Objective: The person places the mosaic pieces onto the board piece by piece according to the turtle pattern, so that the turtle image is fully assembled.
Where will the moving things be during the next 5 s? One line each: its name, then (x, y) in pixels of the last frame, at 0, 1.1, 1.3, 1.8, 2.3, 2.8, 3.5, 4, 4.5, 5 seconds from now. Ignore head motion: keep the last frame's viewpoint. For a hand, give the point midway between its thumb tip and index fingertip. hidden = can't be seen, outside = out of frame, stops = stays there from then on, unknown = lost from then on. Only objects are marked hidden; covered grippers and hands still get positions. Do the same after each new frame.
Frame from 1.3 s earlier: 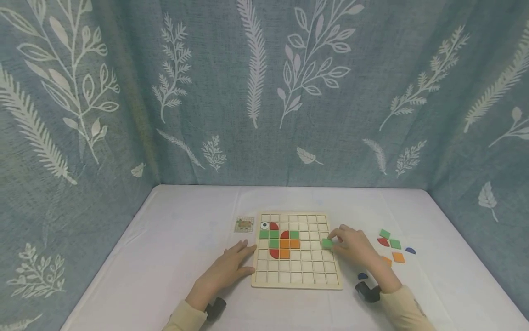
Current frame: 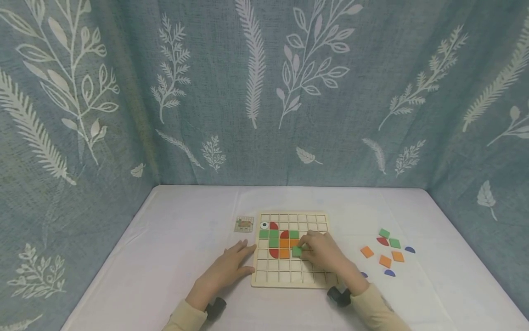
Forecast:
orange square tile: (367, 252) (367, 252) (367, 252) (367, 252) hidden hidden (367, 252) (357, 246) (340, 239) (320, 236)
right hand: (288, 248) (289, 250) (290, 248) (304, 241) (325, 237) (342, 242) (355, 249) (347, 244) (330, 237) (311, 233)

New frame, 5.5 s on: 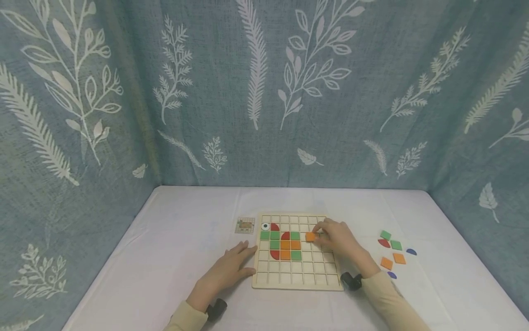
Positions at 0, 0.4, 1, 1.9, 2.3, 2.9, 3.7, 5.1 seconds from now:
right hand: (302, 234) (299, 234) (297, 233) (297, 233) (306, 234) (322, 236) (350, 239) (375, 235)

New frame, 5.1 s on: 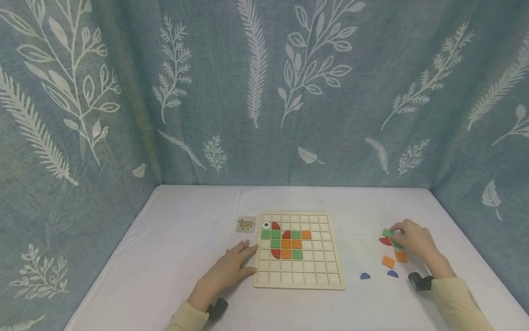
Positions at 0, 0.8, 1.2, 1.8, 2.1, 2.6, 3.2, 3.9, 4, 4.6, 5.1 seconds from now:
green square tile: (387, 233) (367, 230) (354, 231) (333, 235) (323, 237) (311, 241) (307, 244) stops
right hand: (377, 234) (357, 229) (344, 229) (324, 232) (313, 234) (301, 238) (297, 241) (299, 242) (300, 241) (319, 239) (341, 240)

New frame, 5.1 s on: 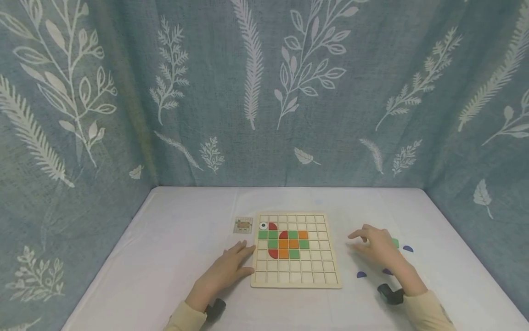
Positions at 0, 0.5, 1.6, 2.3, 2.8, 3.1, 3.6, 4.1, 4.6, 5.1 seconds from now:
orange square tile: (384, 261) (384, 261) (385, 260) (368, 254) (348, 250) (335, 250) (317, 250) (308, 254) stops
right hand: (338, 239) (358, 246) (373, 259) (357, 250) (337, 248) (325, 247) (307, 249) (298, 251) (295, 253) (303, 249)

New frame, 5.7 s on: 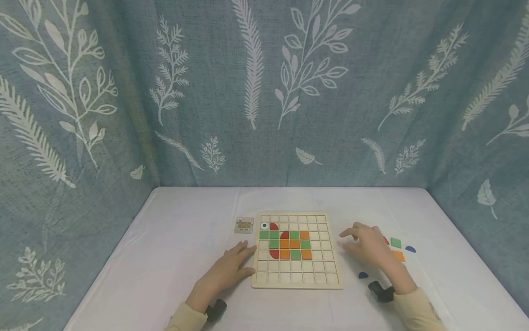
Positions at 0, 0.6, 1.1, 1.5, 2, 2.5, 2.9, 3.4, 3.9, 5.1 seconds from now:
red quarter-circle tile: (385, 240) (385, 240) (385, 240) (381, 240) (380, 239) (371, 239) (353, 239) (337, 240) (326, 240) (321, 237)
right hand: (328, 238) (354, 232) (365, 236) (369, 239) (368, 238) (359, 238) (341, 236) (324, 237) (312, 238) (308, 236)

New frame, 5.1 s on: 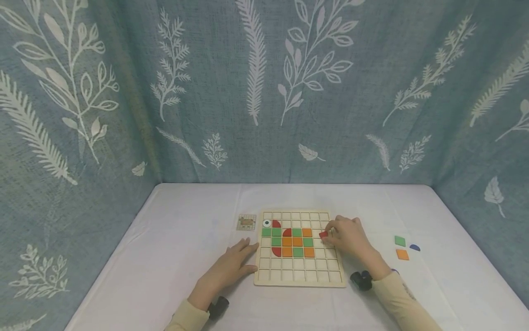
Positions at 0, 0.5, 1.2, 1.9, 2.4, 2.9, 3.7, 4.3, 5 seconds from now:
orange square tile: (403, 255) (403, 255) (403, 255) (403, 255) (403, 255) hidden hidden (402, 254) (388, 251)
right hand: (311, 233) (307, 231) (303, 232) (318, 233) (332, 235) (350, 234) (379, 244) (390, 251) (376, 248)

